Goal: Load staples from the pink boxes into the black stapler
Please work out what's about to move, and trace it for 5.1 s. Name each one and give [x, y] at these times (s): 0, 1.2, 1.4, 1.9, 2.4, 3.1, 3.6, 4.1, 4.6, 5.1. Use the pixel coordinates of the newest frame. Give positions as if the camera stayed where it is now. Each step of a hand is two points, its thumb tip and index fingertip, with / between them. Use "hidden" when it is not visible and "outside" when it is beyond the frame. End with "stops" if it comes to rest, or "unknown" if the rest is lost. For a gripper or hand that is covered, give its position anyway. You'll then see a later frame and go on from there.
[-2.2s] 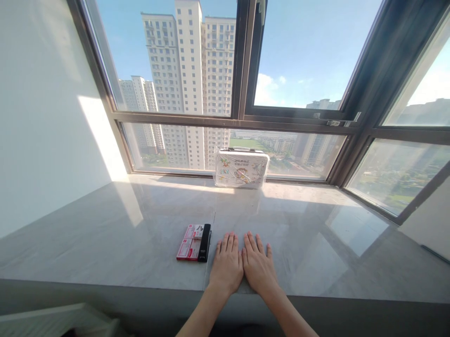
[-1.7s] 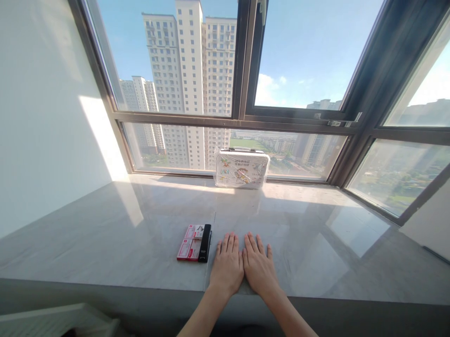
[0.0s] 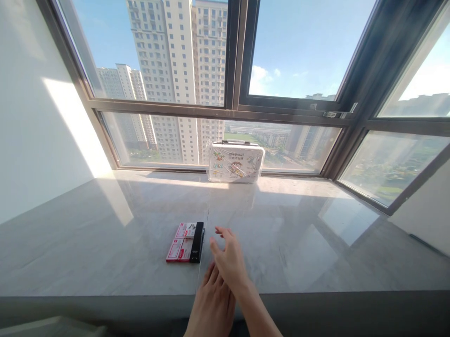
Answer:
black stapler: [198, 242] [245, 239] stops
pink staple box: [186, 250] [186, 250] [186, 250] [224, 267] [242, 261] [229, 261] [240, 261] [241, 262] [235, 262] [235, 262]
silver strip of staples: hidden hidden hidden hidden hidden hidden [249, 256] [243, 259] [225, 245] [225, 245]
left hand: [235, 292]/[244, 267] [229, 263]/[227, 243] [218, 259]/[214, 240] [217, 277]/[226, 263] [226, 269]/[228, 247] [227, 269]/[228, 249] [226, 267]/[225, 249] [222, 251]/[222, 246] [226, 253]/[223, 247] [226, 253]/[223, 248]

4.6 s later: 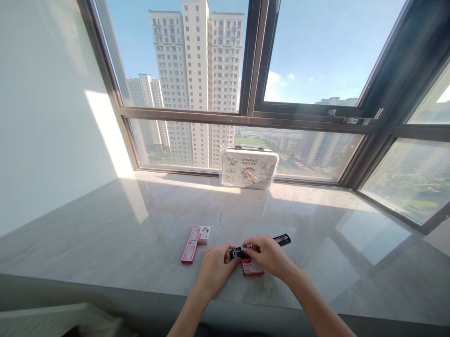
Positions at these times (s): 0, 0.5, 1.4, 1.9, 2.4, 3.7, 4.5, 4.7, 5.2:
black stapler: [259, 247] [259, 248] [243, 248] [275, 255] [258, 260] stops
pink staple box: [252, 268] [252, 268] [252, 268] [252, 266] [251, 274] [256, 285] stops
pink staple box: [189, 252] [189, 252] [189, 252] [189, 252] [189, 252] [235, 266] [254, 275] stops
pink staple box: [194, 233] [194, 233] [194, 233] [194, 233] [194, 233] [194, 233] [193, 247] [205, 267] [248, 266]
left hand: [240, 259]/[237, 252] [240, 259]/[237, 253] [237, 259]/[235, 254] [247, 278]/[263, 259] [247, 289]/[253, 261] [236, 280]/[234, 255] [192, 257]/[192, 250] [205, 278]/[204, 266] [254, 291]/[252, 253]
right hand: [247, 249]/[244, 248] [251, 259]/[249, 253] [245, 254]/[247, 253] [271, 245]/[273, 259] [260, 254]/[252, 257] [262, 258]/[259, 251] [265, 259]/[261, 252] [264, 261]/[261, 253] [266, 264]/[257, 271]

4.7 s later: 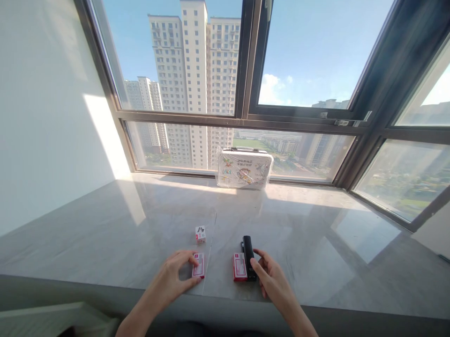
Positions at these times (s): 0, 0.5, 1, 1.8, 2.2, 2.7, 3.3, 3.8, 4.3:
black stapler: [249, 257] [250, 258] [250, 258] [247, 255] [270, 249] [306, 252] stops
pink staple box: [240, 280] [240, 280] [240, 280] [237, 276] [262, 268] [297, 267] stops
pink staple box: [240, 266] [240, 266] [240, 266] [237, 272] [262, 264] [296, 263] stops
pink staple box: [198, 265] [240, 264] [240, 262] [237, 260] [263, 254] [298, 255] stops
small white printed box: [200, 234] [200, 234] [200, 234] [235, 242] [257, 238] [289, 239] stops
left hand: [198, 275]/[197, 264] [243, 287]/[244, 250] [218, 247]/[215, 235] [235, 242]/[227, 258] [259, 239]/[254, 261] [292, 252]/[289, 258] [224, 238]/[226, 230] [231, 250]/[232, 234] unknown
right hand: [254, 258]/[253, 251] [256, 261]/[248, 268] [255, 271]/[259, 255] [241, 281]/[242, 263] [267, 273]/[265, 262] [306, 275]/[303, 260] [263, 280]/[268, 287] [243, 259]/[247, 240] unknown

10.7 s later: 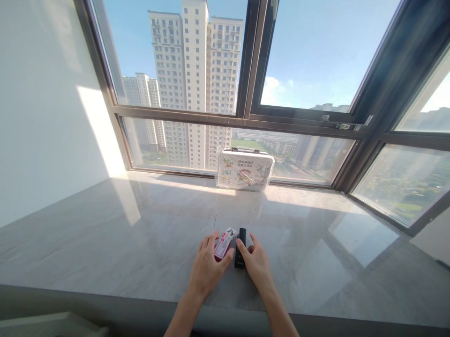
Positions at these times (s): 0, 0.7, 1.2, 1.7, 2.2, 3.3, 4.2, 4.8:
black stapler: [241, 247] [259, 257] [258, 257] [259, 258] [260, 261] [258, 255] stops
pink staple box: [299, 275] [299, 275] [299, 275] [299, 275] [226, 251] [230, 274] [244, 277] [230, 274]
pink staple box: [220, 256] [198, 237] [207, 228] stops
pink staple box: [222, 246] [184, 241] [182, 248] [180, 254] [194, 242] stops
small white printed box: [229, 234] [238, 229] stops
silver strip of staples: hidden hidden hidden hidden hidden hidden [240, 257] [229, 255]
left hand: [228, 249]/[222, 234] [194, 236]/[191, 233] [181, 253]/[178, 248] [179, 261]/[173, 260] [229, 251]/[226, 239] [236, 287]/[236, 267] [231, 285]/[233, 268] [230, 283]/[231, 267]
right hand: [243, 240]/[251, 234] [261, 249]/[268, 241] [260, 251]/[267, 242] [259, 251]/[265, 243] [260, 254]/[264, 249] [293, 248]/[284, 247] [252, 260]/[252, 261] [233, 255]/[231, 257]

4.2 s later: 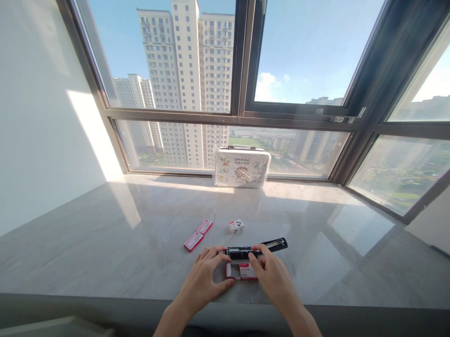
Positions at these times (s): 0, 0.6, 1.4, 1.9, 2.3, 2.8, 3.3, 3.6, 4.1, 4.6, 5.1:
black stapler: [255, 250] [255, 250] [255, 250] [247, 248] [241, 246] [250, 246] [261, 254] [270, 262] [215, 252] [199, 246] [199, 246]
pink staple box: [243, 271] [230, 270] [240, 266] [242, 266] [244, 268] [199, 239] hidden hidden hidden hidden hidden
pink staple box: [205, 227] [205, 227] [205, 227] [205, 227] [205, 227] [205, 227] [219, 225] [232, 223] [198, 235] [185, 232] [183, 233]
pink staple box: [193, 241] [193, 241] [193, 241] [193, 241] [193, 241] hidden hidden hidden hidden hidden [178, 249]
small white printed box: [236, 226] [236, 226] [236, 226] [236, 226] [236, 226] [236, 226] [236, 226] [240, 227] [209, 237] [194, 234] [193, 234]
silver strip of staples: [239, 253] [228, 251] hidden hidden hidden hidden hidden hidden hidden hidden hidden
left hand: [231, 281]/[232, 264] [230, 278]/[230, 263] [231, 262]/[229, 274] [234, 261]/[237, 258] [247, 271]/[246, 264] [207, 247]/[202, 244] [224, 241]/[225, 220] [235, 238]/[239, 228] [205, 252]/[208, 240] [189, 247]/[193, 236] [189, 247]/[188, 236]
right hand: [251, 255]/[251, 256] [232, 251]/[230, 253] [252, 261]/[262, 280] [250, 243]/[251, 239] [241, 250]/[242, 246] [249, 247]/[251, 243] [257, 248]/[261, 254] [268, 252]/[265, 261] [214, 246]/[211, 251] [201, 241]/[196, 242] [235, 241]/[236, 233]

